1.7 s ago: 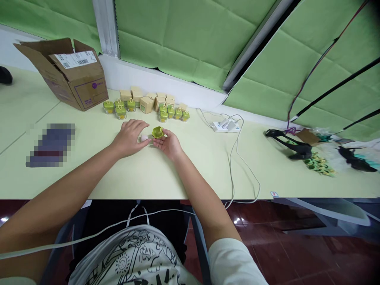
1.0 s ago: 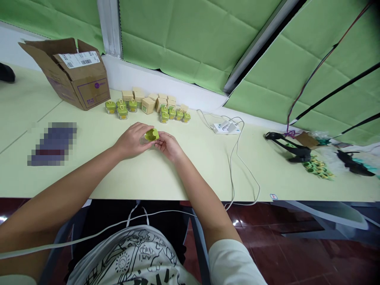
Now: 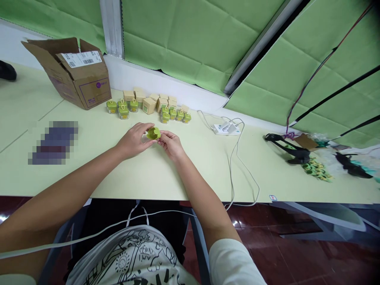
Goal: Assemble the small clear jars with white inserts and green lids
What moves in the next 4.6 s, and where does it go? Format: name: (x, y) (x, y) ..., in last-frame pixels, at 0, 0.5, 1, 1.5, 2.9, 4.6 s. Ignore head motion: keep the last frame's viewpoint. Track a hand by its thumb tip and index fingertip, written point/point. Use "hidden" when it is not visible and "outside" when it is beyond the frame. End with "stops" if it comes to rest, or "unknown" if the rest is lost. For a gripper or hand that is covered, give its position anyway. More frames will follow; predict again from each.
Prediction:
left hand: (155, 141)/(155, 128) (150, 136)/(154, 135) (150, 134)/(151, 131) (149, 135)/(148, 133) (137, 144)/(135, 144) (122, 125)/(120, 130)
right hand: (156, 132)/(159, 133) (155, 132)/(157, 133) (152, 135)/(153, 129) (148, 140)/(150, 131) (154, 140)/(158, 137) unknown

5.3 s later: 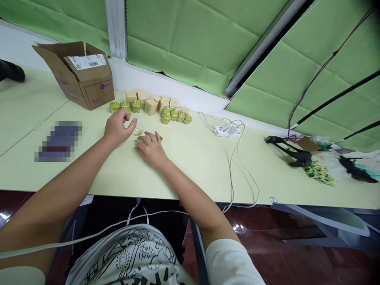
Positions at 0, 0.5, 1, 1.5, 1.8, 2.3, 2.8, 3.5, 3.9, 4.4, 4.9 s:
green jar lid: (160, 139) (160, 139) (156, 139) (157, 135) (159, 134) (149, 134) (148, 134) (152, 136) (152, 136) (152, 138) (153, 135)
small gold lid loop: (138, 142) (150, 140) (162, 138) (164, 138) (162, 137) (150, 141) (154, 138) (153, 140) (152, 140) (154, 142) (155, 135)
left hand: (133, 120)/(128, 121) (134, 121)/(123, 130) (146, 132)/(146, 131) (151, 139)/(154, 132) (150, 138)/(152, 131) (148, 139)/(154, 129) (150, 136)/(154, 130) (146, 138)/(156, 133) (146, 138)/(156, 133) (147, 140)/(156, 134) (149, 136)/(154, 131)
right hand: (138, 148)/(136, 149) (151, 136)/(152, 136) (160, 139)/(158, 137) (162, 138)/(159, 135) (161, 138)/(158, 136) (150, 141)/(146, 140) (152, 137)/(150, 136) (151, 138)/(148, 138) (150, 138)/(148, 138) (151, 138)/(149, 140) (153, 137)/(155, 134)

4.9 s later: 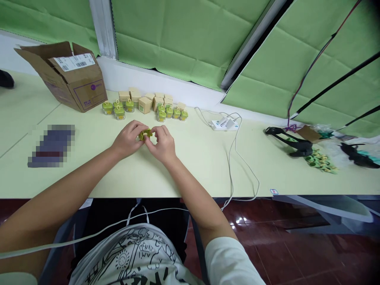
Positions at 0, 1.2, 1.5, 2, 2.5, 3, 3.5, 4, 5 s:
left hand: (144, 135)/(148, 130) (146, 137)/(151, 132) (147, 138)/(153, 134) (148, 140)/(153, 136) (148, 140)/(152, 135) (147, 140)/(152, 134) (148, 136)/(146, 126) (149, 133)/(141, 124) (151, 132)/(142, 127)
right hand: (147, 136)/(149, 133) (144, 135)/(147, 133) (145, 136)/(148, 134) (146, 137)/(148, 136) (146, 137)/(147, 136) (146, 135)/(150, 136) (148, 136)/(151, 127) (153, 126)/(149, 129) (149, 129)/(150, 129)

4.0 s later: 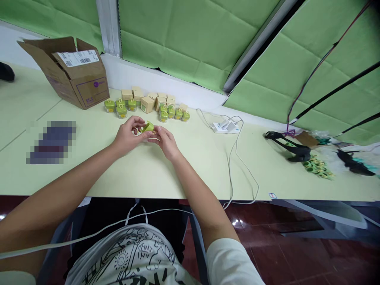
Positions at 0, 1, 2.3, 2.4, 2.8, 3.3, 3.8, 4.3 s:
green jar lid: (148, 127) (149, 128) (159, 131) (159, 131) (159, 133) (156, 133) stops
white cylindrical insert: hidden hidden (145, 139) (145, 137) (145, 133) (144, 124) (148, 128) (149, 129)
left hand: (152, 133)/(143, 123) (154, 132)/(144, 126) (146, 143)/(148, 139) (146, 142)/(148, 137) (146, 140)/(148, 132) (147, 127)/(142, 122) (152, 132)/(147, 124) (153, 133)/(149, 125)
right hand: (156, 126)/(151, 128) (151, 129)/(152, 128) (155, 129)/(160, 126) (156, 128)/(161, 126) (156, 129)/(161, 127) (156, 130)/(156, 127) (153, 132)/(156, 125) (153, 133)/(156, 124)

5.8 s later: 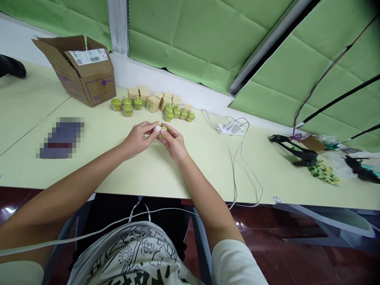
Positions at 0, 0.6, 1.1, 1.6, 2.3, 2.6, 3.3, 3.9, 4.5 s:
green jar lid: (163, 131) (166, 132) (164, 133) (159, 132) (159, 133) (157, 134) (170, 127) (162, 131) (155, 138)
white cylindrical insert: (158, 130) (162, 131) (159, 133) (156, 134) (155, 135) (154, 134) (166, 129) hidden hidden
small clear jar: (140, 124) (140, 124) (140, 124) (140, 124) (140, 124) (140, 124) (140, 124) (150, 135) (152, 140)
small gold lid loop: hidden hidden hidden hidden hidden (163, 132) (175, 127) (167, 128) hidden
left hand: (160, 133)/(162, 124) (161, 140)/(164, 124) (157, 139)/(161, 128) (154, 139)/(159, 130) (153, 140)/(158, 131) (154, 140)/(158, 130) (148, 128)/(142, 111) (155, 145)/(156, 126) (157, 147)/(158, 130)
right hand: (161, 130)/(161, 124) (165, 127)/(161, 124) (169, 124)/(161, 127) (155, 134)/(160, 127) (153, 136)/(158, 128) (159, 131)/(160, 129) (176, 123)/(175, 128) (166, 126)/(166, 129) (156, 135)/(155, 137)

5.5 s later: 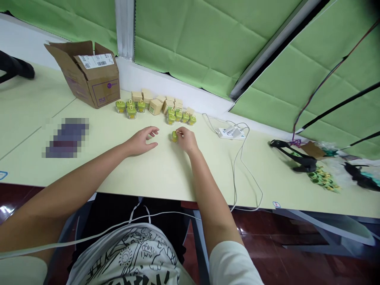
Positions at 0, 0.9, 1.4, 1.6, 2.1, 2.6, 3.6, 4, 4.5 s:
green jar lid: (175, 135) (180, 120) (181, 120) (180, 119) (178, 115) (178, 114) (183, 119) stops
small clear jar: (174, 139) (180, 124) (180, 124) (180, 123) hidden hidden (182, 123) stops
right hand: (178, 132)/(173, 132) (186, 119)/(181, 118) (186, 119)/(183, 119) (186, 119)/(184, 117) (169, 124)/(167, 118) (170, 125)/(168, 117) (181, 131)/(179, 127) (166, 127)/(168, 121) (165, 124)/(166, 121)

